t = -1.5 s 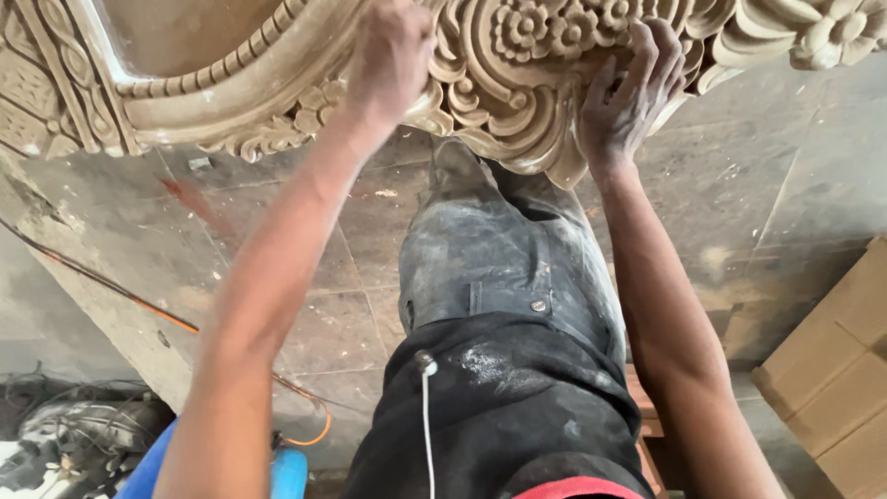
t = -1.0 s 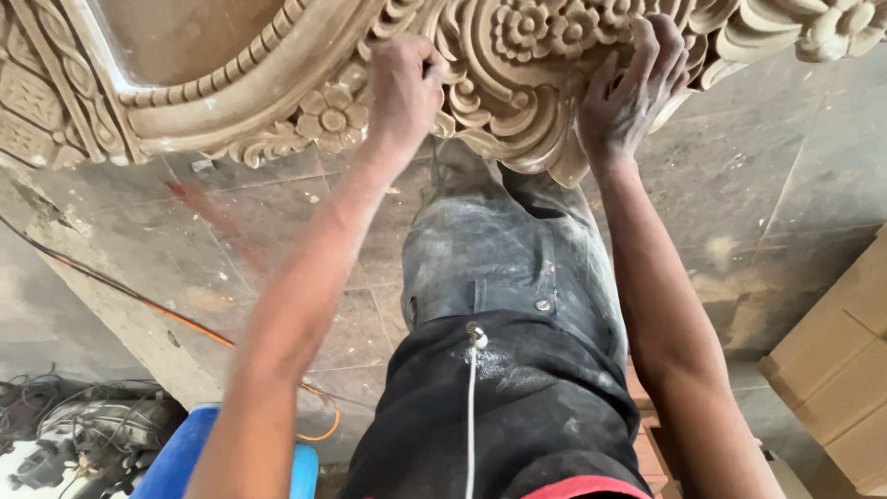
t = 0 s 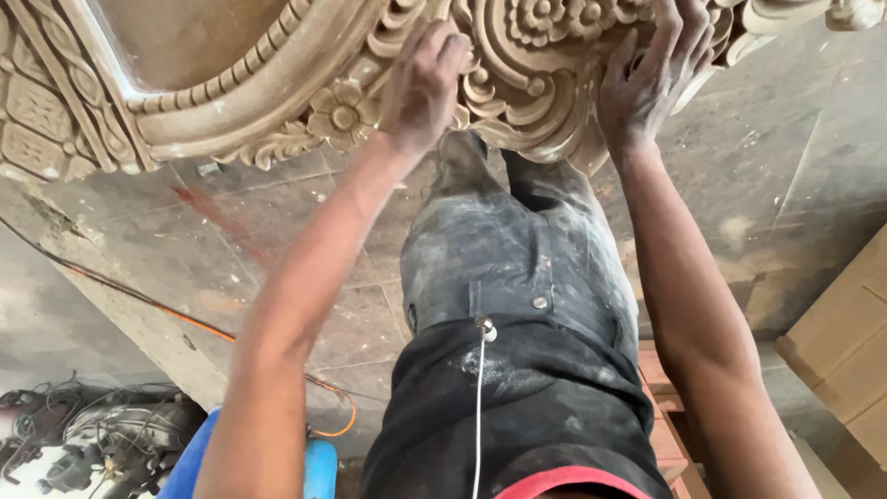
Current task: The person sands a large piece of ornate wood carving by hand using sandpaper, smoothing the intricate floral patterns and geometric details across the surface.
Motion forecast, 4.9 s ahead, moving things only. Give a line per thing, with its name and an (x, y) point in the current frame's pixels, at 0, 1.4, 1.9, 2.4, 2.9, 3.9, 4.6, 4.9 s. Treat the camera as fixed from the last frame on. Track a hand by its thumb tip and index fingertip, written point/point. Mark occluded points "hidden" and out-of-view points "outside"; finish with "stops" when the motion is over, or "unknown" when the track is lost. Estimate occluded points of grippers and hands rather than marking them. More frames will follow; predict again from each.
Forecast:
small dark folded sandpaper piece: hidden (455, 61) (591, 81) (712, 4) outside (840, 30) outside outside
left hand: (458, 55)/(463, 52) (465, 56)/(461, 49) (575, 71)/(574, 74) (576, 3)/outside (555, 32)/outside outside (771, 31)/outside (769, 35)/outside
right hand: (634, 37)/outside (643, 37)/outside (610, 70)/(590, 45) (713, 8)/outside outside (841, 38)/(858, 16) outside outside

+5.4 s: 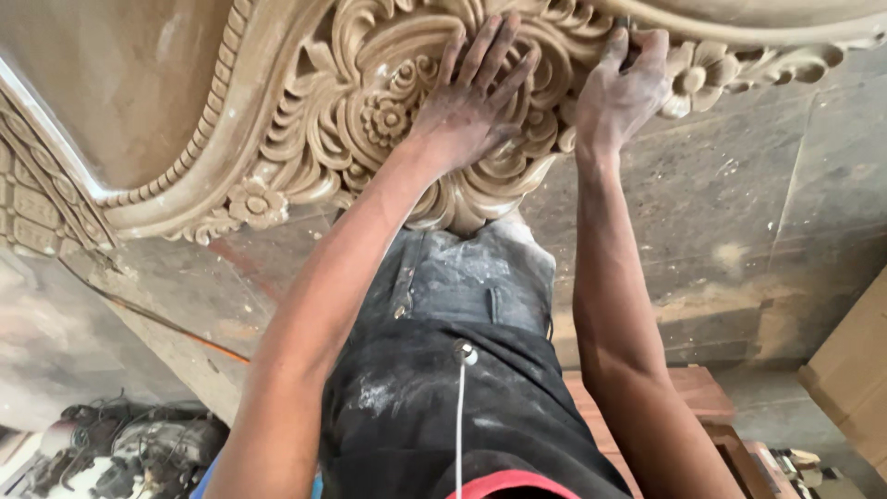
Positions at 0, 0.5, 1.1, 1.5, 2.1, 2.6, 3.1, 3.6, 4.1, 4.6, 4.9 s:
small dark folded sandpaper piece: (624, 26) (546, 27) (612, 47) (661, 61) (590, 157) (560, 122) (595, 112) (590, 103) (576, 99) (574, 99) (573, 114)
left hand: (521, 132)/(533, 50) (513, 128)/(525, 60) (528, 112)/(538, 47) (522, 130)/(538, 47) (518, 127)/(533, 59) (521, 117)/(534, 58) stops
right hand: (627, 32)/(629, 38) (558, 23)/(561, 27) (577, 42)/(583, 48) (665, 67)/(663, 71) (591, 163)/(597, 160) (561, 128)/(567, 131) (591, 114)/(592, 122) (587, 110)/(589, 116) (572, 106)/(582, 111) (577, 104)/(578, 110) (576, 131)/(578, 133)

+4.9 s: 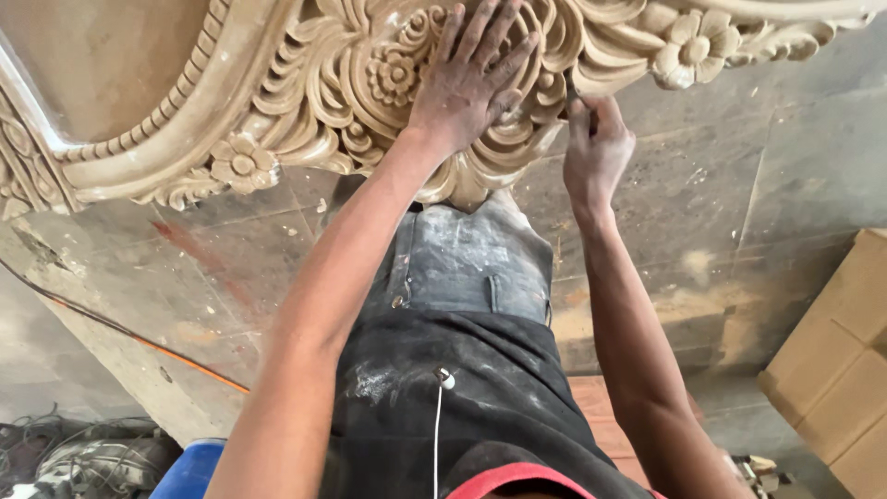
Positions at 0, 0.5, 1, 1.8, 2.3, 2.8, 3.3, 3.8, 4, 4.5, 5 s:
small dark folded sandpaper piece: (572, 93) hidden hidden (559, 146) (566, 113) (600, 107) (565, 124) (566, 109) (571, 110) (547, 130) (524, 150)
left hand: (521, 92)/(540, 32) (527, 85)/(548, 25) (526, 77)/(542, 19) (522, 95)/(539, 36) (525, 98)/(537, 39) (495, 132)/(523, 83) (485, 133)/(515, 85) (487, 130)/(513, 81) (486, 132)/(510, 83) (482, 135)/(509, 86) (456, 141)/(494, 103)
right hand: (576, 110)/(577, 113) (607, 96)/(560, 95) (585, 74)/(577, 83) (564, 149)/(567, 161) (572, 119)/(572, 133) (613, 102)/(608, 117) (570, 125)/(566, 142) (577, 113)/(573, 122) (584, 102)/(578, 115) (585, 115)/(577, 127) (529, 151)/(526, 162)

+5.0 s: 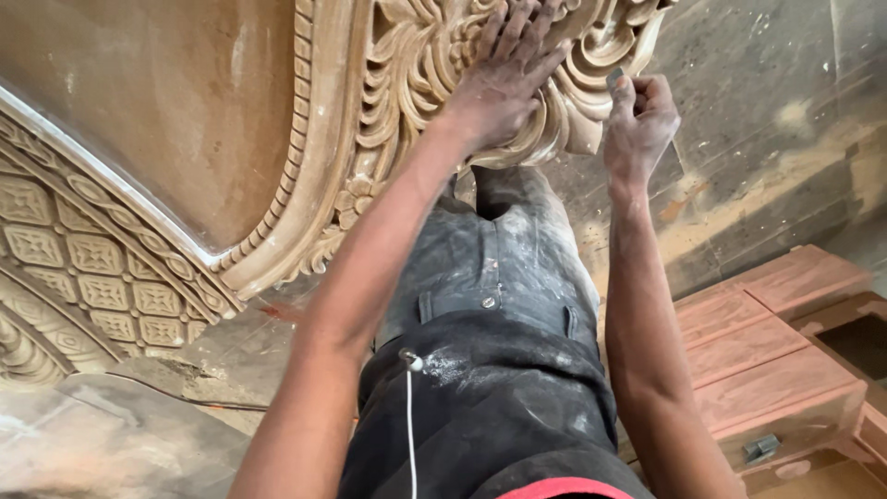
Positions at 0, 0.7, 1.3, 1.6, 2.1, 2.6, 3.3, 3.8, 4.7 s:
small dark folded sandpaper piece: (615, 79) (446, 152) (370, 151) (372, 167) (371, 174) hidden hidden (395, 173) (409, 176)
left hand: (538, 101)/(566, 44) (385, 156)/(391, 114) (333, 160)/(331, 146) (327, 159)/(330, 143) (326, 153)/(328, 137) (325, 155)/(326, 137) (326, 153)/(325, 136) (327, 152)/(327, 131) (319, 144)/(324, 126)
right hand: (622, 76)/(622, 90) (450, 156)/(457, 150) (369, 154)/(381, 152) (376, 174)/(387, 173) (370, 170)/(379, 171) (376, 165)/(383, 166) (395, 167)/(398, 169) (395, 175)/(400, 174) (407, 180)/(413, 172)

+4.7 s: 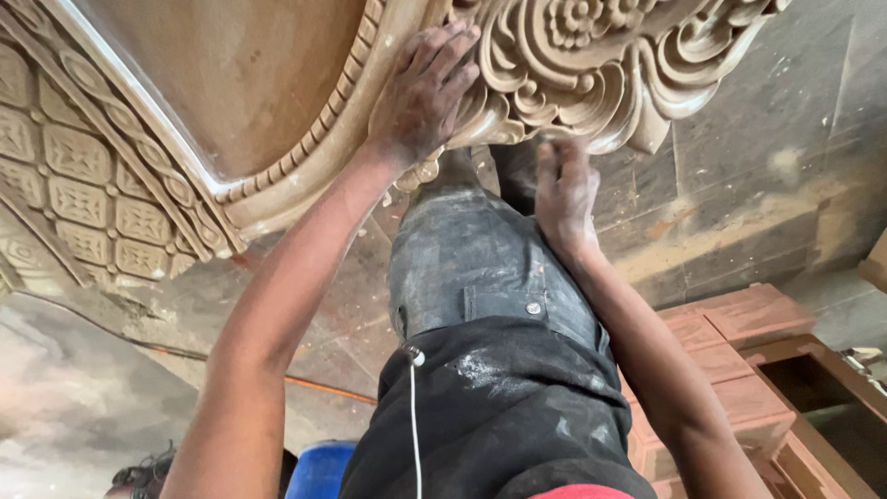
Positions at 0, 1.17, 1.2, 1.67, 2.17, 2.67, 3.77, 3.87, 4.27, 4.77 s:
small dark folded sandpaper piece: (545, 137) (523, 178) (528, 177) (571, 142) (647, 96) (654, 107) (661, 121) (652, 103) (665, 91) (667, 89)
left hand: (459, 81)/(477, 61) (502, 59)/(516, 28) (510, 57)/(523, 22) (513, 42)/(529, 7) (519, 41)/(537, 7) (519, 42)/(536, 7) (517, 40)/(538, 4) (517, 43)/(535, 6) (526, 36)/(544, 0) (523, 43)/(541, 8)
right hand: (542, 142)/(549, 134) (523, 173)/(534, 169) (527, 176)/(537, 173) (581, 143)/(583, 140) (642, 107)/(639, 110) (645, 115)/(638, 118) (652, 122)/(647, 131) (653, 109)/(654, 121) (669, 94)/(668, 109) (673, 86)/(674, 103)

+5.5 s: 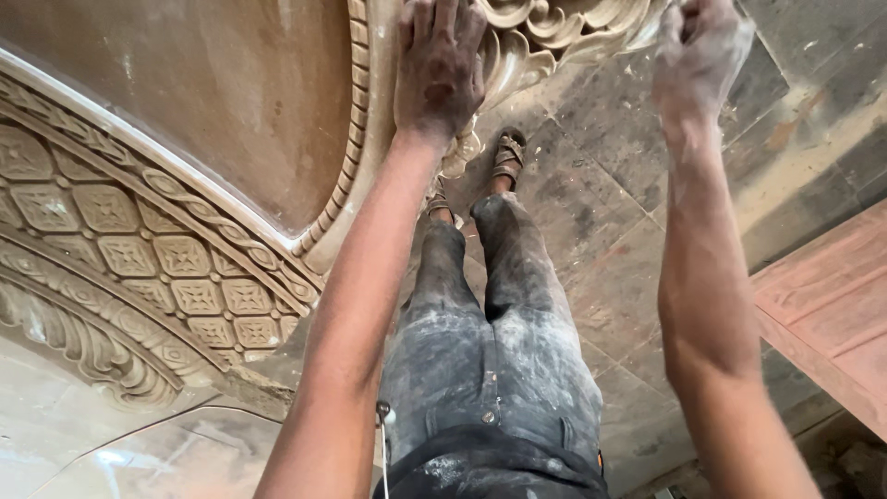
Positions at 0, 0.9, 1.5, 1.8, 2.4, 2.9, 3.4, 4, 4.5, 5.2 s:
small dark folded sandpaper piece: (675, 7) (652, 45) (669, 38) (646, 44) (604, 55) (573, 71) (695, 19) (647, 47) (673, 3) outside
left hand: (476, 56)/(475, 16) (478, 55)/(476, 15) (474, 57)/(474, 20) (479, 57)/(477, 14) (475, 53)/(474, 7) (478, 51)/(476, 6) (502, 94)/(518, 53) (551, 44)/outside (548, 49)/outside (554, 55)/outside
right hand: (686, 11)/(686, 23) (678, 24)/(673, 44) (677, 25)/(680, 39) (681, 21)/(675, 43) (607, 55)/(598, 69) (585, 69)/(575, 84) (701, 14)/(700, 31) (663, 30)/(667, 44) (659, 22)/(663, 31) (660, 10)/(662, 28)

